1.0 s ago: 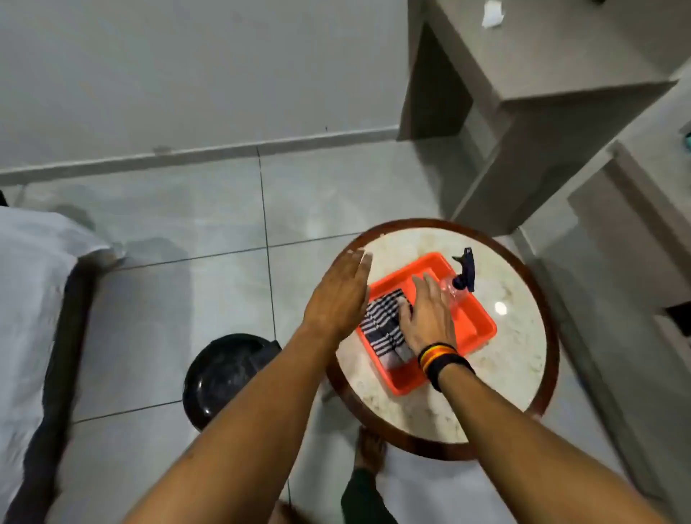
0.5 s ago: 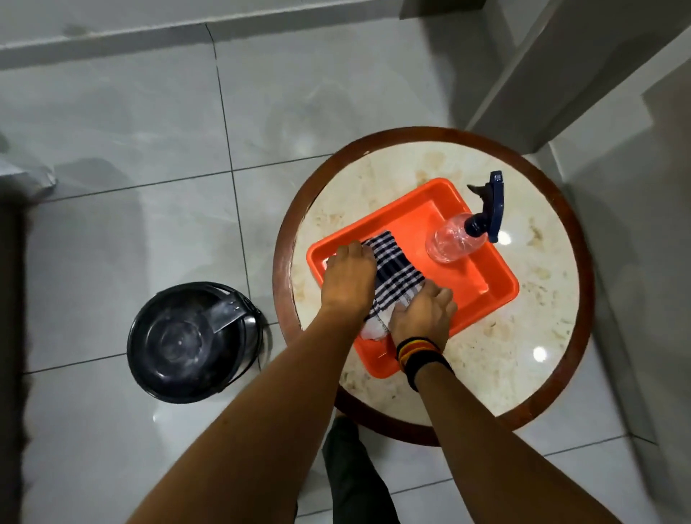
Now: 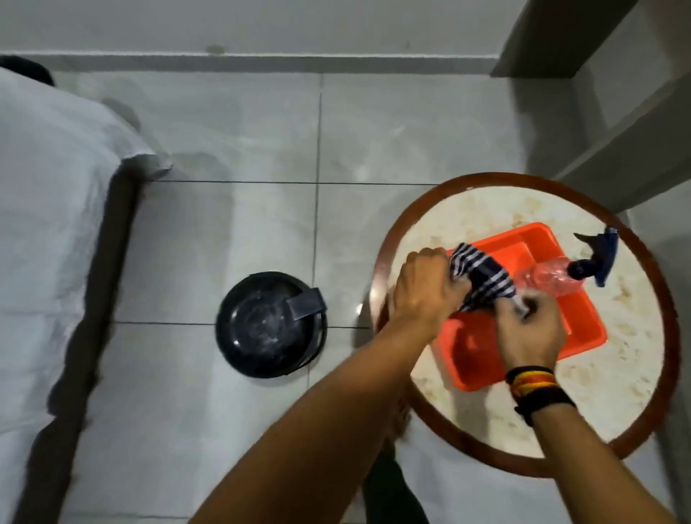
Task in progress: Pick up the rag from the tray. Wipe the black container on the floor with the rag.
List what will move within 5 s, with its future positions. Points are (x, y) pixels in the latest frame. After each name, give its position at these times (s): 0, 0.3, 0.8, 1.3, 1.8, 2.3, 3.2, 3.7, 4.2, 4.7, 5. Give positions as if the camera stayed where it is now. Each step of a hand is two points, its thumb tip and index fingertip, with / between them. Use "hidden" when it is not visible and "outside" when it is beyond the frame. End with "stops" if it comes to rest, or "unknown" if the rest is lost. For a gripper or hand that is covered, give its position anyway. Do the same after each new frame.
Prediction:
black and white checked rag: (483, 278) (317, 295) (263, 327) (257, 308) (259, 291) (281, 301) (265, 304) (283, 337) (286, 315) (260, 303) (287, 339)
round black lidded bin: (270, 324) (270, 324) (269, 321) (271, 321) (271, 321) (272, 320) (270, 318) (267, 319) (277, 310) (266, 339) (265, 338)
left hand: (458, 281)/(443, 278) (304, 290)/(295, 308) (266, 358)/(224, 328) (272, 370)/(230, 317) (273, 368)/(229, 317) (273, 367)/(230, 317) (276, 367)/(230, 317) (247, 356)/(250, 274) (259, 406)/(265, 370) (290, 375)/(246, 321) (288, 370)/(244, 319)
right hand: (501, 302)/(508, 298) (354, 272)/(358, 257) (269, 315)/(286, 287) (247, 309)/(263, 284) (252, 293)/(261, 273) (278, 307)/(289, 288) (256, 319)/(254, 296) (277, 357)/(278, 331) (290, 333)/(281, 309) (271, 312)/(257, 294) (288, 367)/(276, 341)

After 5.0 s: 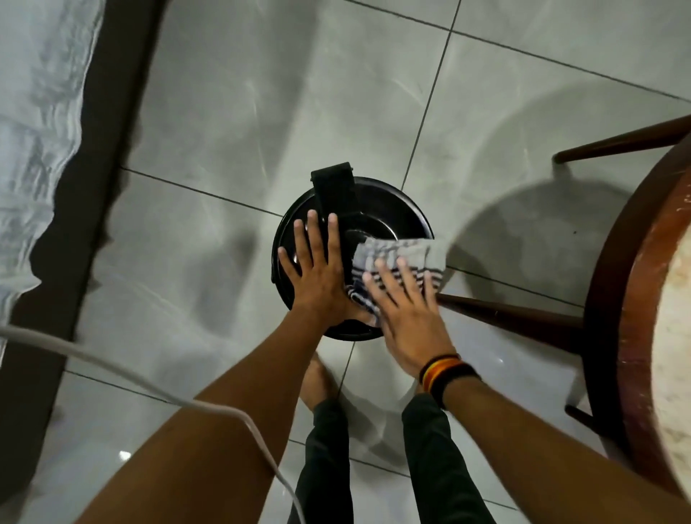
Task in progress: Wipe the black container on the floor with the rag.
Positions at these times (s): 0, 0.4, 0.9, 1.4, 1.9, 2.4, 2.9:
black and white checked rag: (395, 272) (374, 202) (367, 195) (400, 216) (403, 270) (376, 254) (383, 269)
left hand: (389, 320)/(329, 220) (350, 336)/(325, 221) (347, 333)/(325, 223) (356, 330)/(324, 219) (348, 332)/(325, 223) (352, 322)/(324, 218) (371, 266)/(360, 267)
right hand: (382, 312)/(373, 269) (378, 222)/(371, 187) (344, 211)/(335, 185) (382, 234)/(389, 200) (387, 288)/(399, 255) (356, 277)/(362, 240) (398, 268)/(409, 264)

